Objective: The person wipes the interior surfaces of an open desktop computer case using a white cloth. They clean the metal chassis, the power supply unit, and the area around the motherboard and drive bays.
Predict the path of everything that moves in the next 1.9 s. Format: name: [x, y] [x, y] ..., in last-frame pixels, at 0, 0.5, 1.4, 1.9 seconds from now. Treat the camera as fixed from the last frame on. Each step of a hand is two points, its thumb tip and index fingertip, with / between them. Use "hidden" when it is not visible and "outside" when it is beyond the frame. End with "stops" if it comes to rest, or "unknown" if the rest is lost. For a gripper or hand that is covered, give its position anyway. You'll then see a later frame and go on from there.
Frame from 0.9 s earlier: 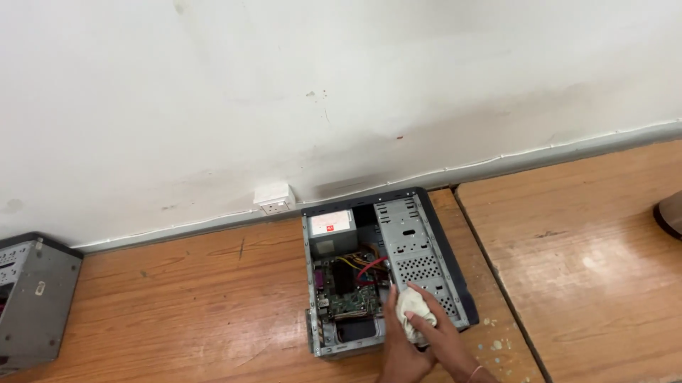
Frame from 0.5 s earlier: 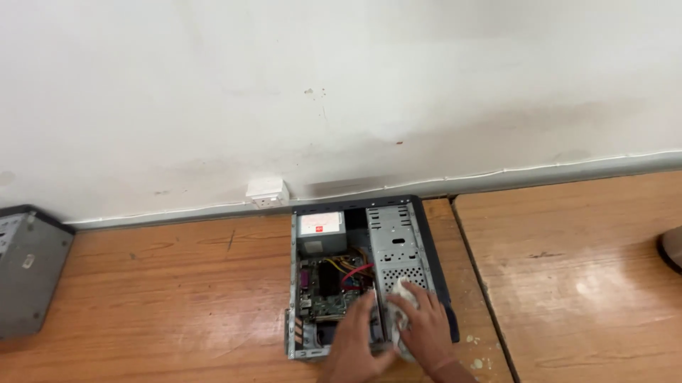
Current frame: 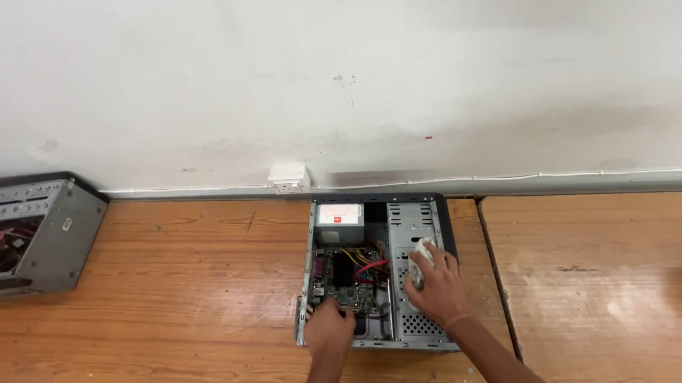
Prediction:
white cloth: [420, 262] [419, 248] [409, 294] [420, 272]
right hand: [414, 276]/[413, 252] [409, 266]/[407, 241] [404, 306]/[403, 280] [410, 279]/[418, 254]

